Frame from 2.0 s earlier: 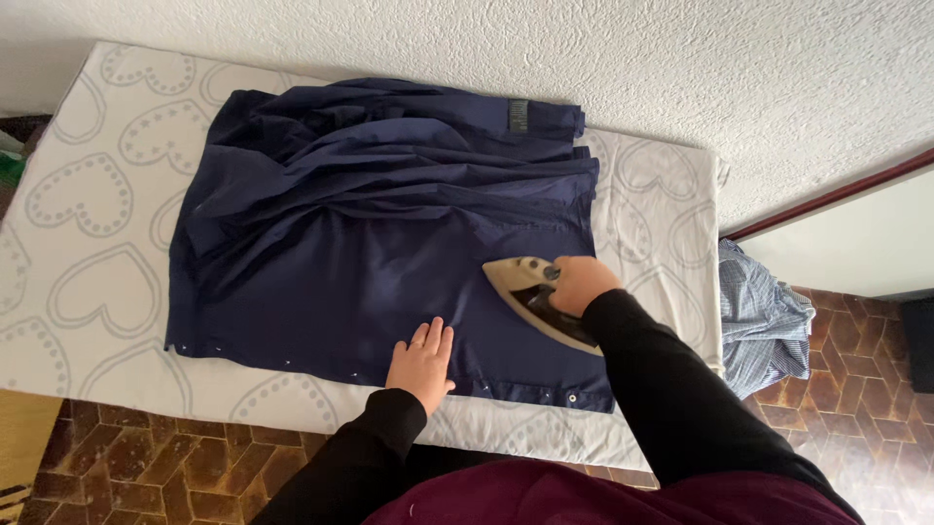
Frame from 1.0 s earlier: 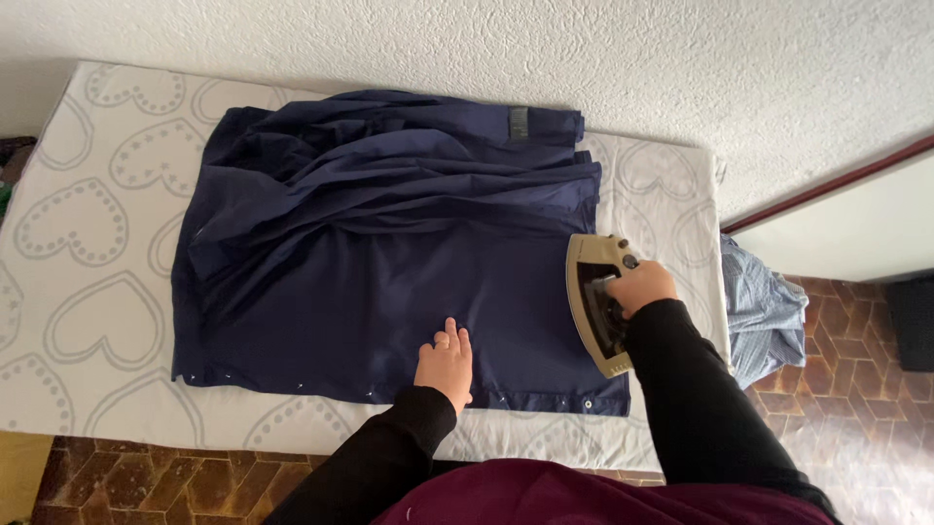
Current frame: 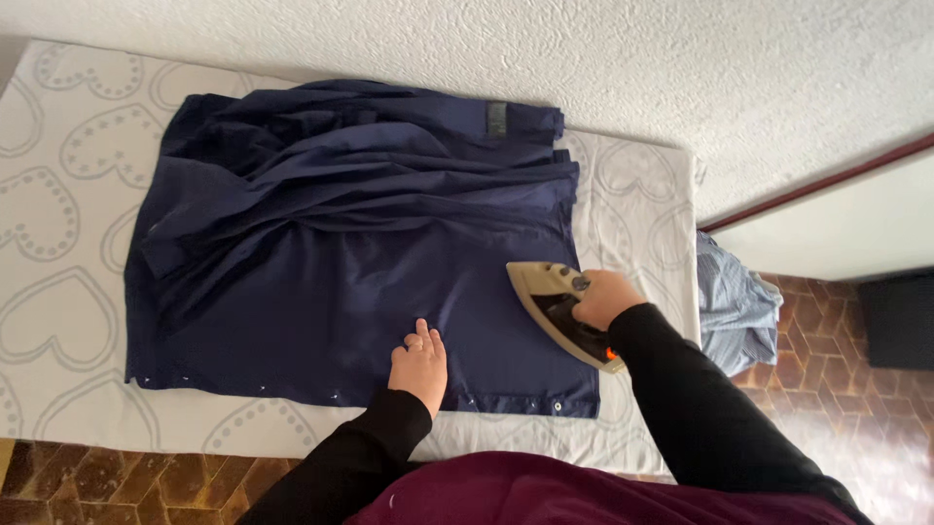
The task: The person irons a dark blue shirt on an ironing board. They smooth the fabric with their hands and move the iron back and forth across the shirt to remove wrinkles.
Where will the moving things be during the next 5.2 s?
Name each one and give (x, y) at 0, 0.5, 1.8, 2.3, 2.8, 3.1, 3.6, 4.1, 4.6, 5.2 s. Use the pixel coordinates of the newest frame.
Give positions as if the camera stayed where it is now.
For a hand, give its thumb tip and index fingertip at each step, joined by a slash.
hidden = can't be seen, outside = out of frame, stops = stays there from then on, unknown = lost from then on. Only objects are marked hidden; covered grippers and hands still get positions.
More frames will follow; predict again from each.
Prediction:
beige and black steam iron: (563, 309) (579, 384) (591, 348) (588, 307) (585, 294) (579, 290) (542, 278) (502, 280) (501, 339) (545, 363)
left hand: (428, 363)/(433, 332) (430, 399)/(433, 334) (429, 394)/(430, 336) (426, 370)/(430, 337) (421, 368)/(429, 335) (421, 368)/(429, 336) (429, 374)/(428, 338) (396, 317)/(387, 280) (403, 362)/(404, 319) (352, 394)/(356, 352)
right hand: (583, 305)/(583, 290) (602, 391)/(604, 376) (614, 352)/(613, 350) (603, 305)/(606, 313) (616, 307)/(622, 302) (607, 296)/(610, 290) (558, 272)/(565, 263) (516, 271)/(520, 265) (508, 348)/(505, 330) (568, 377)/(556, 352)

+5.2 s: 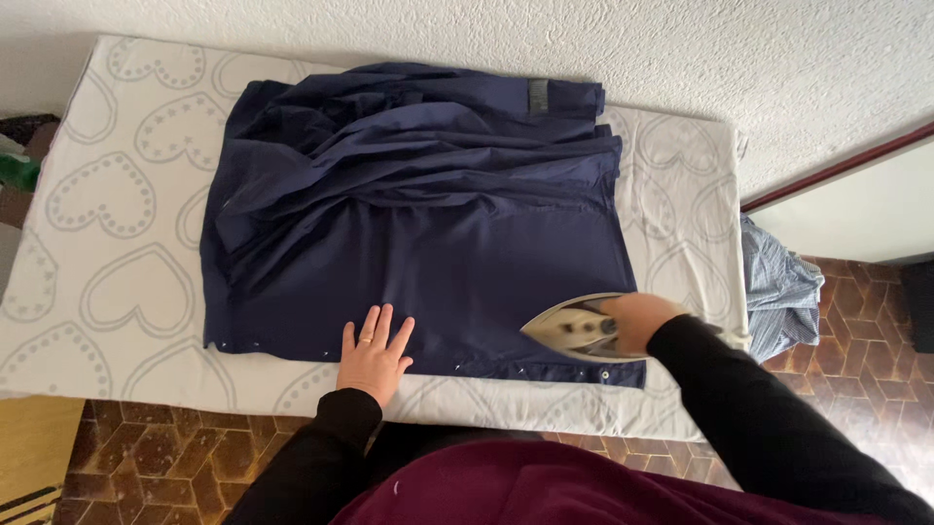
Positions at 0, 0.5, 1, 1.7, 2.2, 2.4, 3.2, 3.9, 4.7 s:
beige and black steam iron: (595, 328) (544, 326) (535, 344) (564, 400) (559, 383) (558, 394) (528, 403) (484, 368) (495, 310)
right hand: (619, 340)/(606, 318) (553, 333)/(551, 317) (553, 345)/(551, 335) (578, 402)/(594, 398) (575, 381)/(586, 381) (575, 399)/(583, 398) (542, 414)/(551, 399) (502, 366)/(511, 361) (514, 297)/(524, 295)

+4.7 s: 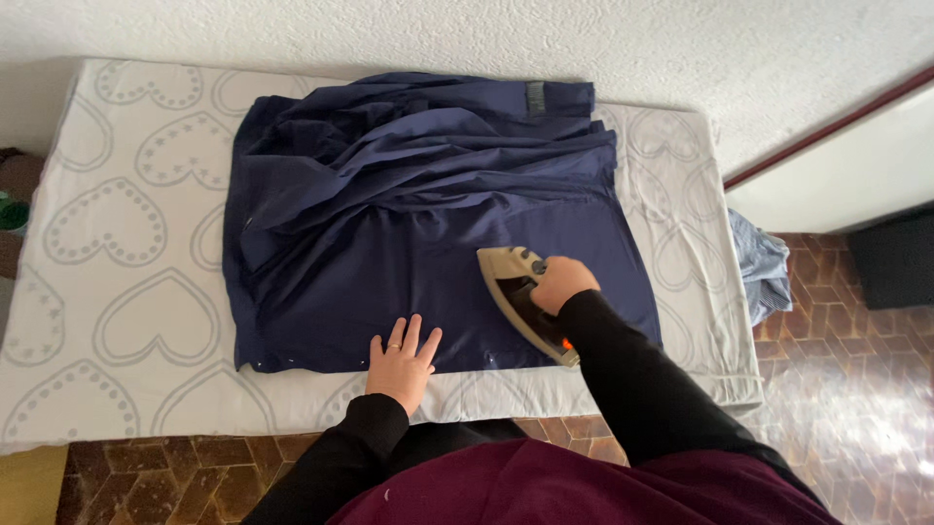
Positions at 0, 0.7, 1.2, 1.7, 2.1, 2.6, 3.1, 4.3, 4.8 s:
beige and black steam iron: (525, 300) (568, 246) (589, 312) (649, 273) (649, 285) (635, 253) (623, 249) (634, 264) (646, 241)
left hand: (430, 364)/(437, 332) (428, 357)/(437, 332) (492, 356)/(490, 310) (491, 349)/(488, 310) (480, 334)/(490, 299) (513, 309)/(513, 263) (541, 257)/(535, 222) (578, 251)/(566, 218) (569, 261)/(566, 216)
right hand: (544, 286)/(551, 283) (586, 229)/(587, 226) (604, 323)/(600, 299) (659, 260)/(672, 259) (668, 279)/(681, 278) (653, 241)/(662, 246) (657, 249)/(654, 247) (640, 247)/(660, 247) (651, 215)/(664, 234)

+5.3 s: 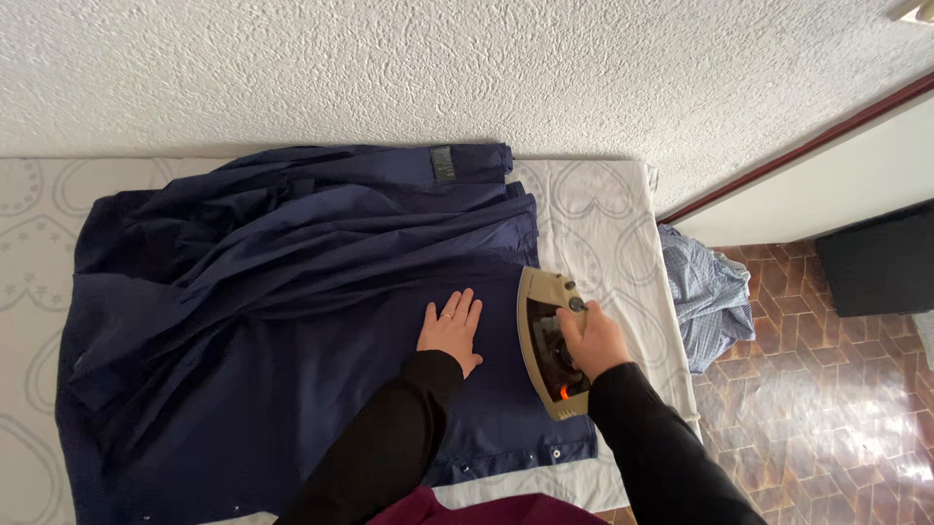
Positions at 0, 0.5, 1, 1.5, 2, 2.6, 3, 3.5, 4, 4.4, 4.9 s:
beige and black steam iron: (555, 340) (543, 340) (547, 363) (546, 382) (534, 331) (461, 356) (428, 348) (410, 352) (391, 342) (364, 339) (356, 393)
left hand: (481, 358)/(478, 303) (480, 357)/(476, 300) (469, 363)/(460, 309) (430, 397)/(422, 345) (396, 406)/(383, 357) (331, 343)/(336, 323) (267, 336)/(279, 312) (261, 321)/(276, 290) (259, 322)/(272, 288) (179, 391)/(192, 366) (227, 409)/(225, 374)
right hand: (553, 313)/(575, 328) (541, 326)/(569, 318) (563, 370)/(565, 338) (569, 394)/(565, 364) (551, 333)/(551, 306) (477, 358)/(473, 328) (440, 350)/(447, 328) (429, 358)/(436, 327) (407, 346)/(413, 317) (375, 339)/(384, 318) (371, 400)/(379, 367)

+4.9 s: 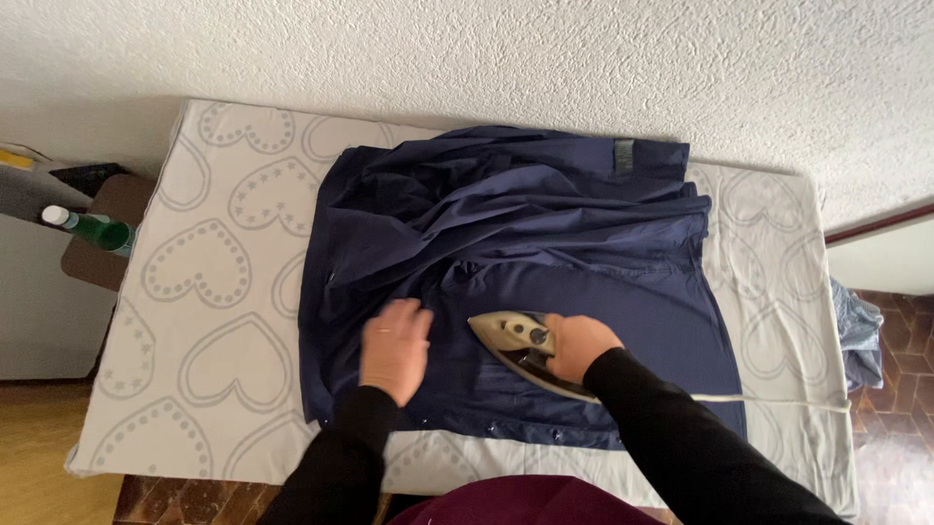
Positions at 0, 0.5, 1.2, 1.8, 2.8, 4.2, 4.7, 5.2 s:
beige and black steam iron: (533, 351) (541, 375) (613, 384) (708, 377) (653, 413) (555, 414) (525, 403) (467, 414)
left hand: (424, 344)/(429, 313) (431, 405)/(439, 366) (435, 439)/(440, 433) (443, 442)/(452, 413) (453, 434)/(454, 431) (436, 433)/(434, 396) (389, 422)/(377, 385) (359, 431)/(357, 390)
right hand: (548, 360)/(555, 332) (561, 388)/(563, 362) (642, 396)/(625, 360) (742, 385)/(725, 349) (682, 427)/(661, 397) (575, 424)/(562, 397) (542, 405)/(536, 377) (485, 419)/(477, 398)

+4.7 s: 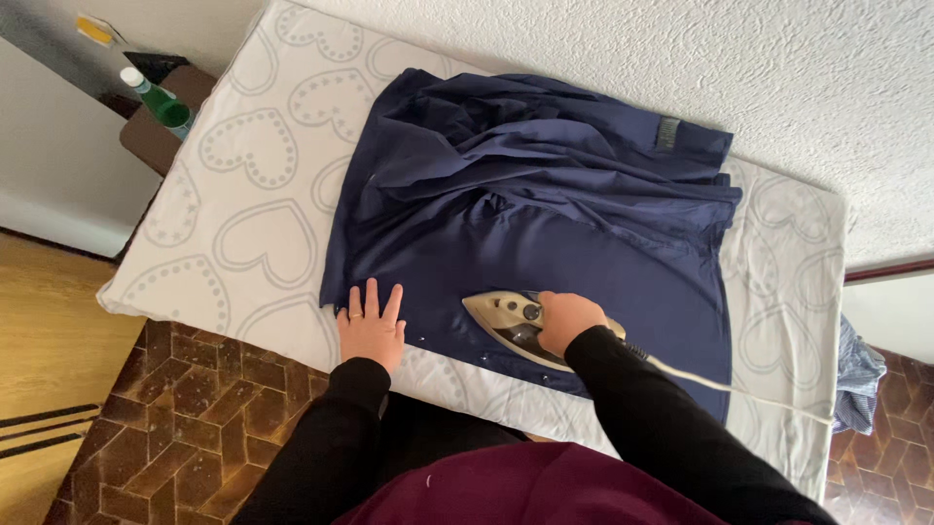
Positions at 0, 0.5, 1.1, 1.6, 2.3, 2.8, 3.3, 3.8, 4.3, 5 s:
beige and black steam iron: (531, 328) (477, 325) (524, 320) (591, 304) (572, 279) (567, 247) (548, 237) (529, 252) (516, 253) (502, 269)
dark blue shirt: (530, 241) (530, 241) (530, 241) (530, 241) (527, 224) (529, 220) (528, 216) (531, 222) (524, 223) (521, 223)
left hand: (401, 323)/(397, 288) (372, 325)/(378, 289) (399, 288)/(398, 297) (441, 277)/(445, 279) (477, 200)/(472, 198) (471, 194)/(474, 189) (475, 190)/(475, 191) (448, 203)/(447, 210) (438, 197)/(438, 193) (424, 187)/(422, 194)
right hand: (548, 330)/(546, 308) (492, 330)/(488, 313) (543, 326)/(547, 313) (612, 305)/(621, 294) (590, 288)/(597, 276) (583, 251)/(588, 241) (567, 236)/(569, 227) (543, 252)/(547, 246) (532, 254)/(540, 247) (523, 275)/(526, 265)

